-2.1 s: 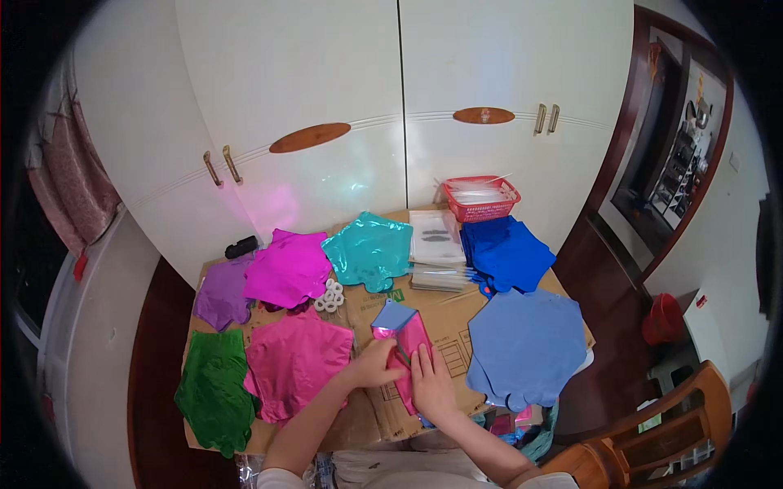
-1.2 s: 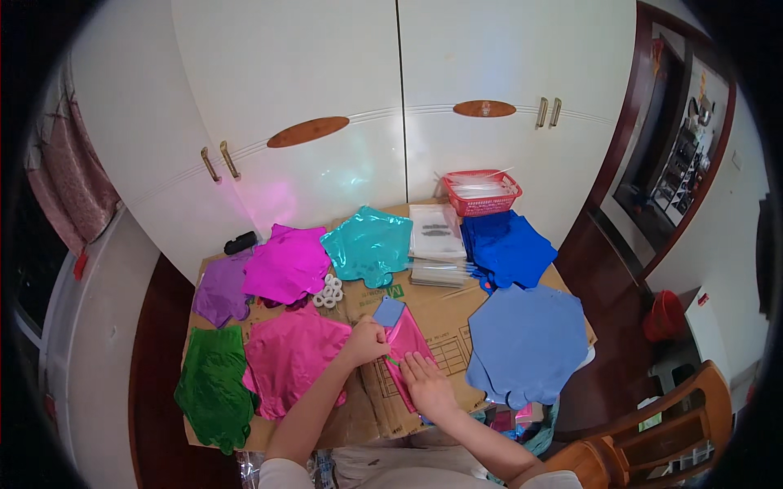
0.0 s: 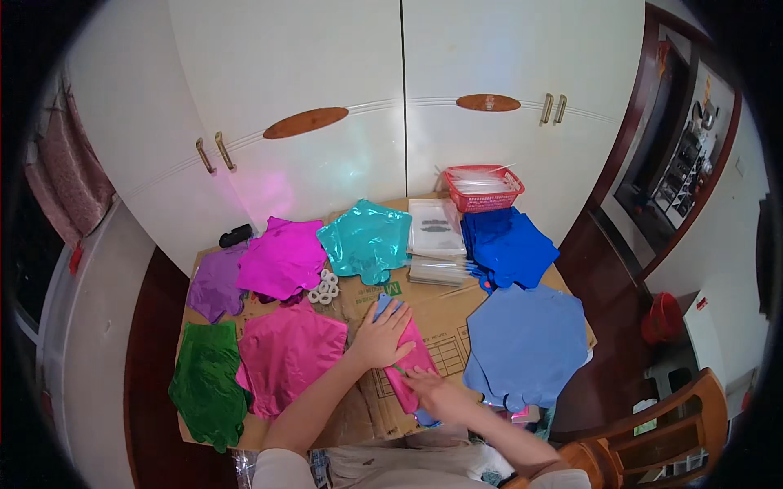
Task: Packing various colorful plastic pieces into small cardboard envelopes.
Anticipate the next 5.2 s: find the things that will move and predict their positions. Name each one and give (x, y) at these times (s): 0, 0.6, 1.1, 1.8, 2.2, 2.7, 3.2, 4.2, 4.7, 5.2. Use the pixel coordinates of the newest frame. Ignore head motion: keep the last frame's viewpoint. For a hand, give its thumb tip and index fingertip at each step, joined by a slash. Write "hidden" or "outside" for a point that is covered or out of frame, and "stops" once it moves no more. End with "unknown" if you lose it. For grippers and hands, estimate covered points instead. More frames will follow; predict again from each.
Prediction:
folded pink and blue foil balloon bundle: (410, 358) (409, 363) (405, 355) (400, 350) (401, 350) (400, 352) (407, 368) (420, 390) (422, 392) (426, 426)
left hand: (411, 343)/(408, 310) (406, 341)/(407, 311) (408, 339)/(409, 310) (391, 348)/(379, 332) (393, 364)/(381, 355) (394, 364)/(380, 356) (388, 371)/(388, 362) (385, 388)/(400, 372) (399, 417)/(407, 385) (405, 441)/(415, 420)
right hand: (420, 396)/(409, 374) (442, 390)/(428, 369) (405, 381)/(414, 373) (405, 382)/(409, 369) (408, 381)/(406, 367) (409, 380)/(409, 368) (409, 379)/(411, 368) (431, 370)/(412, 359) (441, 390)/(416, 362) (452, 425)/(431, 412)

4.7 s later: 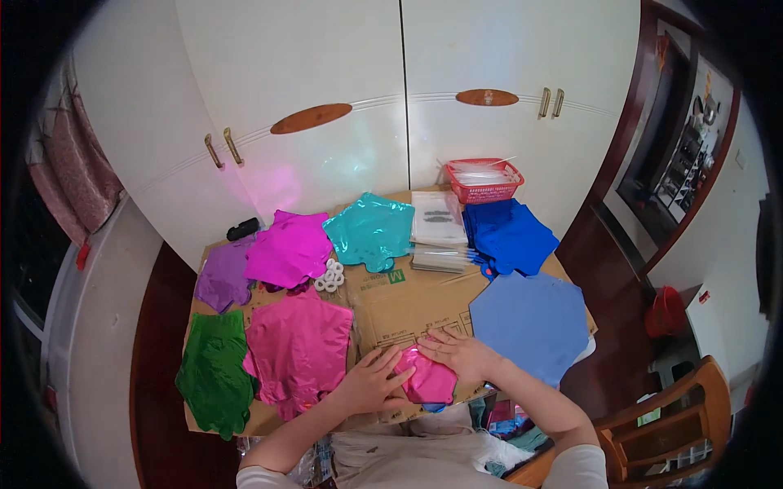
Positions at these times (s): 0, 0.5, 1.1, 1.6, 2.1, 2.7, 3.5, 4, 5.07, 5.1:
folded pink and blue foil balloon bundle: (427, 377) (432, 411) (415, 375) (417, 360) (423, 364) (418, 371) (412, 372) stops
left hand: (404, 402)/(412, 369) (411, 427)/(420, 404) (398, 374)/(397, 376) (392, 352)/(390, 347) (394, 367)/(393, 362) (391, 377)/(393, 366) (422, 276)/(420, 273) (431, 273)/(428, 266) (415, 283)/(411, 282) (414, 283)/(409, 282)
right hand: (446, 376)/(421, 347) (457, 410)/(436, 396) (432, 374)/(436, 375) (427, 339)/(430, 340) (436, 340)/(427, 331) (430, 359)/(422, 343) (414, 391)/(417, 355) stops

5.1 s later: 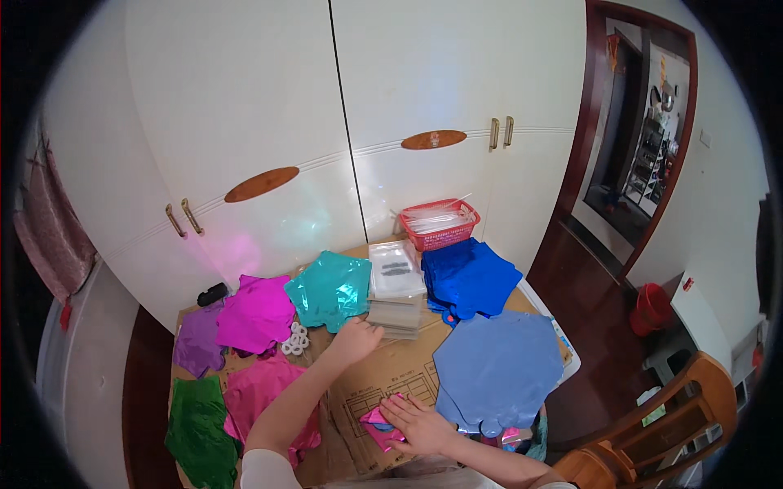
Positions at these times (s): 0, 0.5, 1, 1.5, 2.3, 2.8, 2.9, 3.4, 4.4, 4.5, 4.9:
folded pink and blue foil balloon bundle: (384, 425) (385, 424) (385, 425) (385, 426) (373, 416) (370, 415) (370, 413) (370, 416) (383, 425) stops
cardboard backing card with blue barcode flap: (394, 320) (397, 320) (396, 320) (394, 343) (374, 410) (376, 405) (376, 405) (374, 410) (379, 411) stops
left hand: (378, 338)/(373, 338) (383, 336)/(383, 332) (386, 336)/(384, 335) (388, 361)/(392, 355) (358, 455)/(357, 448) (369, 455)/(366, 438) (372, 455)/(367, 436) (370, 457)/(370, 436) (390, 455)/(393, 441) stops

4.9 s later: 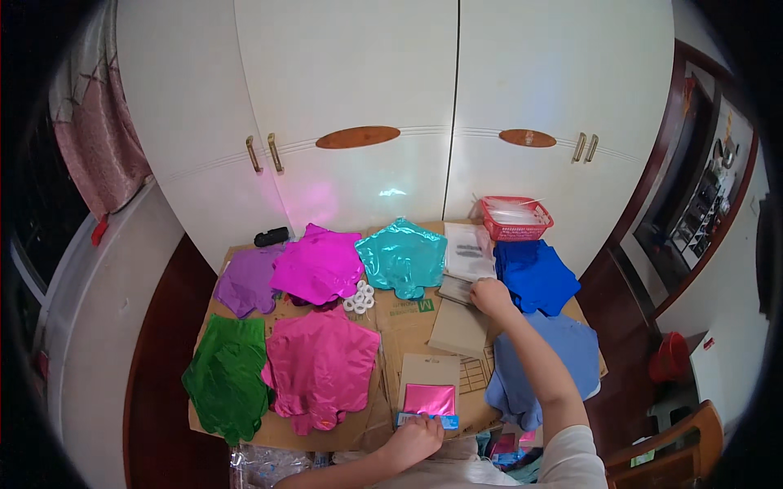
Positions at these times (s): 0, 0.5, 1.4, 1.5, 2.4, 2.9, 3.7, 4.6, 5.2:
folded pink and blue foil balloon bundle: (429, 400) (430, 399) (428, 397) (428, 397) hidden hidden (396, 420) (401, 414) (403, 388)
cardboard backing card with blue barcode flap: (429, 386) (429, 383) (428, 383) (428, 383) (386, 367) (368, 374) (402, 406) (404, 399) (406, 377)
clear plastic bag: hidden hidden (467, 250) (468, 251) (439, 336) (444, 313) (432, 339) (425, 344) (417, 346)
left hand: (427, 433)/(433, 417) (433, 430)/(434, 421) (435, 427)/(436, 421) (435, 425)/(436, 419) (380, 405)/(372, 401) (361, 405)/(351, 409) (391, 448)/(395, 443) (398, 443)/(404, 436) (403, 419)/(407, 412)
right hand: (474, 293)/(478, 293) (390, 315)/(390, 310) (475, 273)/(479, 273) (477, 272)/(480, 271) (440, 355)/(441, 343) (458, 324)/(457, 314) (417, 374)/(419, 368) (421, 382)/(417, 376) (418, 388)/(411, 381)

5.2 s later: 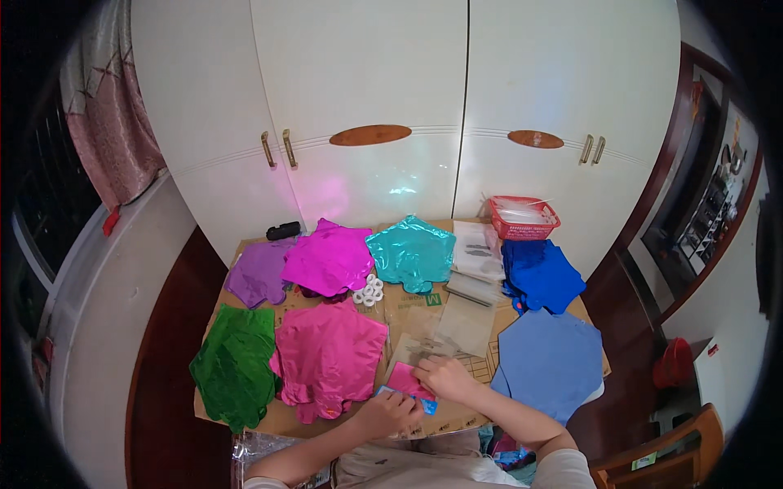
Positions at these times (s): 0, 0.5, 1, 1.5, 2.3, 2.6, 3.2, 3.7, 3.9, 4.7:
folded pink and blue foil balloon bundle: (409, 380) (413, 369) (417, 361) (416, 353) (415, 361) (412, 362) (410, 363) (415, 366) (415, 366) (411, 356)
cardboard backing card with blue barcode flap: (412, 369) (415, 356) (418, 348) (414, 339) (413, 348) (410, 348) (409, 349) (416, 352) (415, 352) (411, 341)
left hand: (408, 411)/(412, 404) (406, 396)/(413, 390) (412, 390)/(420, 382) (403, 385)/(408, 374) (397, 380)/(397, 371) (396, 381)/(396, 375) (379, 371)/(390, 381) (394, 383)/(393, 379) (397, 385)/(393, 378) (391, 387)/(385, 376)
right hand: (423, 381)/(417, 374) (445, 364)/(451, 344) (436, 375)/(428, 359) (434, 376)/(432, 366) (430, 375)/(430, 367) (428, 373)/(429, 367) (426, 377)/(428, 380) (430, 382)/(431, 383) (431, 383)/(432, 384) (431, 386)/(428, 378)

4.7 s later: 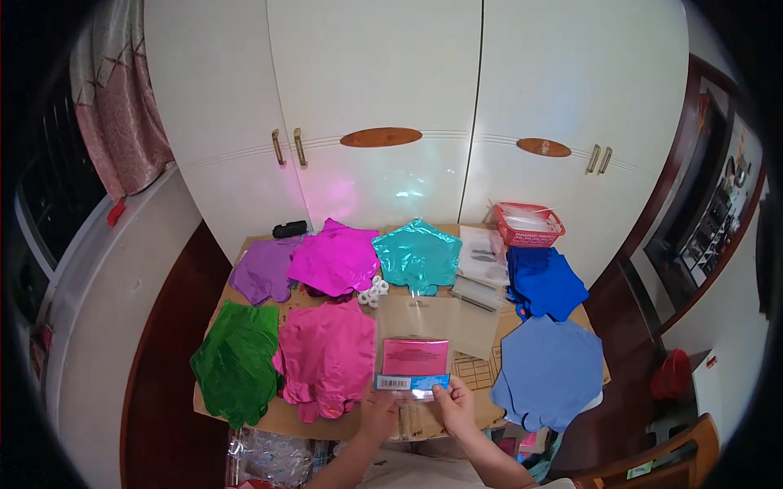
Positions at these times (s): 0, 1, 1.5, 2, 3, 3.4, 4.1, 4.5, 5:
folded pink and blue foil balloon bundle: (415, 358) (397, 397) (395, 406) (392, 412) (402, 393) (451, 377) stops
cardboard backing card with blue barcode flap: (416, 344) (407, 391) (405, 401) (403, 411) (411, 385) (458, 369) stops
clear plastic bag: (416, 341) (407, 391) (405, 401) (403, 411) (411, 385) (458, 369) stops
left hand: (394, 388)/(388, 377) (370, 409)/(371, 396) (366, 411)/(369, 399) (367, 413)/(371, 404) (375, 404)/(374, 395) (390, 402)/(385, 394) (407, 317)/(404, 315) (450, 286)/(452, 285) (438, 294)/(436, 291)
right hand: (434, 389)/(432, 381) (448, 378)/(452, 378) (451, 393)/(452, 390) (450, 412)/(448, 410) (451, 375)/(451, 369) (478, 344)/(477, 344) (437, 400)/(438, 382) (436, 399)/(437, 384) (439, 401)/(441, 393)

